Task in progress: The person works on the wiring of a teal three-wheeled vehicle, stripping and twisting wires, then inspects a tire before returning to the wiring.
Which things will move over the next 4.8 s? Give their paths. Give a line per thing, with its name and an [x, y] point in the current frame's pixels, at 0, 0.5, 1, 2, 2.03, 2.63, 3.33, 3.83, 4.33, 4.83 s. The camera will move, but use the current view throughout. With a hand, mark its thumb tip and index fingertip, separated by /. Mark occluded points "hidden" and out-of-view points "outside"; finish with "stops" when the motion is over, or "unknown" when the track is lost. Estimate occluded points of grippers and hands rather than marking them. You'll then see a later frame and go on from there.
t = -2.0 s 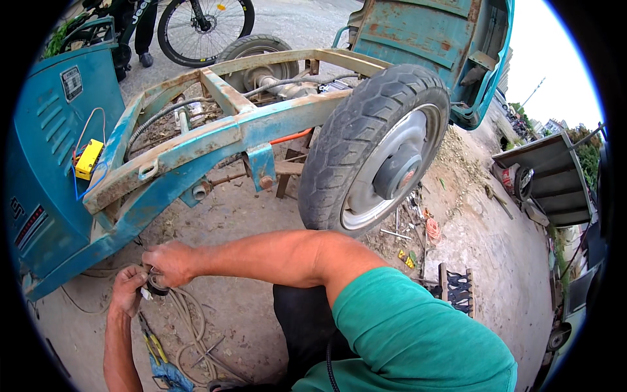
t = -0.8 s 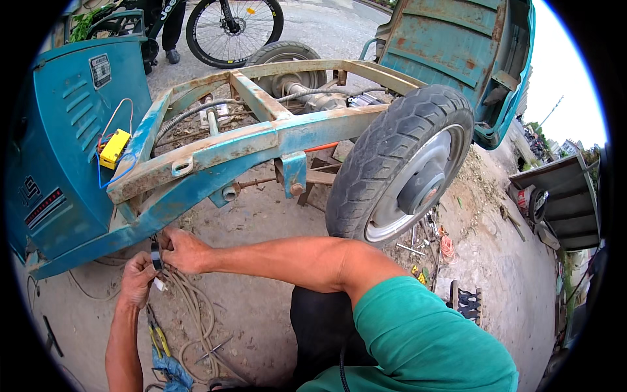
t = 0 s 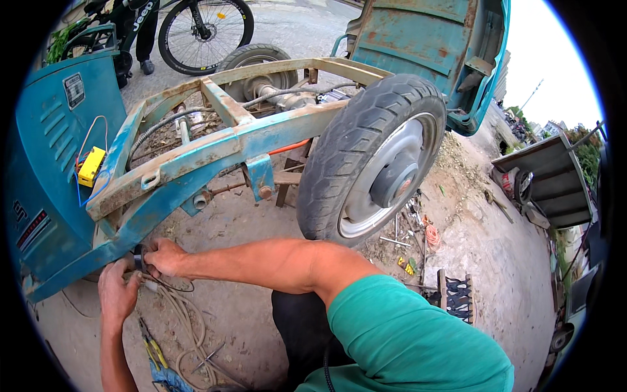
roll of black electrical tape: [138, 258] [146, 260] [145, 269] hidden hidden [155, 251] [160, 265] [167, 281] [174, 288] [171, 290]
thin black wire with white connector: [157, 278] [167, 274] [161, 280] [188, 278] [185, 275] [178, 272] [171, 277] [158, 275] [161, 278] [155, 274]
left hand: [138, 277]/[132, 272] [326, 351]/[399, 315] [320, 356]/[400, 342] [144, 255]/[139, 228] [136, 253]/[131, 231] [151, 271]/[146, 269] [155, 279]/[152, 283] [159, 284]/[156, 288] [160, 287]/[156, 286] [153, 284]/[151, 281]
right hand: [148, 258]/[150, 260] [153, 261]/[157, 264] [151, 267]/[156, 270] [153, 244]/[157, 251] [153, 243]/[155, 250] [156, 249]/[155, 257] [163, 265]/[168, 274] [162, 274]/[167, 275] [169, 280]/[171, 276] [166, 278]/[164, 269]

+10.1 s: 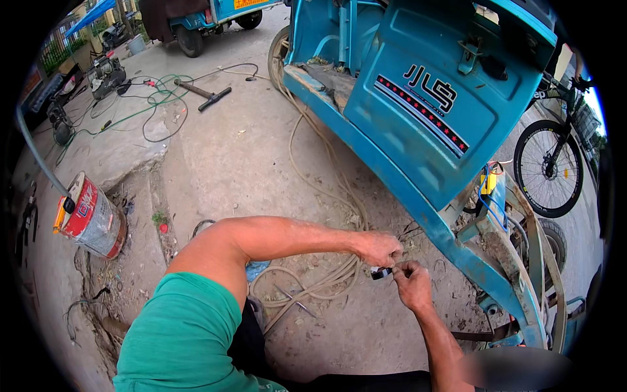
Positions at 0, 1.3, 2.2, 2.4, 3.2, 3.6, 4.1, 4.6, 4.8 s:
roll of black electrical tape: [380, 273] [371, 274] hidden hidden [368, 259] [365, 246] [366, 254] [359, 265] [351, 263]
thin black wire with white connector: [397, 267] [388, 265] [390, 251] [388, 249] [378, 258] [378, 248] [376, 268] [374, 274] [367, 270]
left hand: [388, 263]/[387, 259] outside/[555, 298] [457, 371]/[511, 307] [423, 339]/[452, 315] [362, 265]/[374, 250] [364, 258]/[365, 246] [359, 265]/[362, 251] [350, 272]/[358, 259] [340, 270]/[352, 260]
right hand: [396, 271]/[399, 272] [386, 282]/[387, 280] [383, 272]/[384, 269] [383, 269]/[384, 266] [375, 261]/[376, 261] [379, 253]/[377, 258] [380, 261]/[379, 259] [370, 273]/[367, 276] [367, 276]/[363, 277]

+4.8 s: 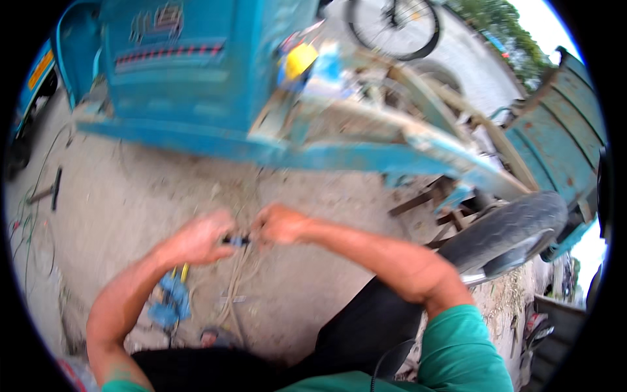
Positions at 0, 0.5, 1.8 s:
roll of black electrical tape: [234, 240] [245, 224] [247, 220]
thin black wire with white connector: [255, 232] [263, 220] [261, 223]
left hand: [230, 254]/[232, 237] [244, 239]/[240, 224] [243, 229]/[233, 223]
right hand: [259, 237]/[258, 240] [258, 225]/[263, 227] [253, 220]/[255, 226]

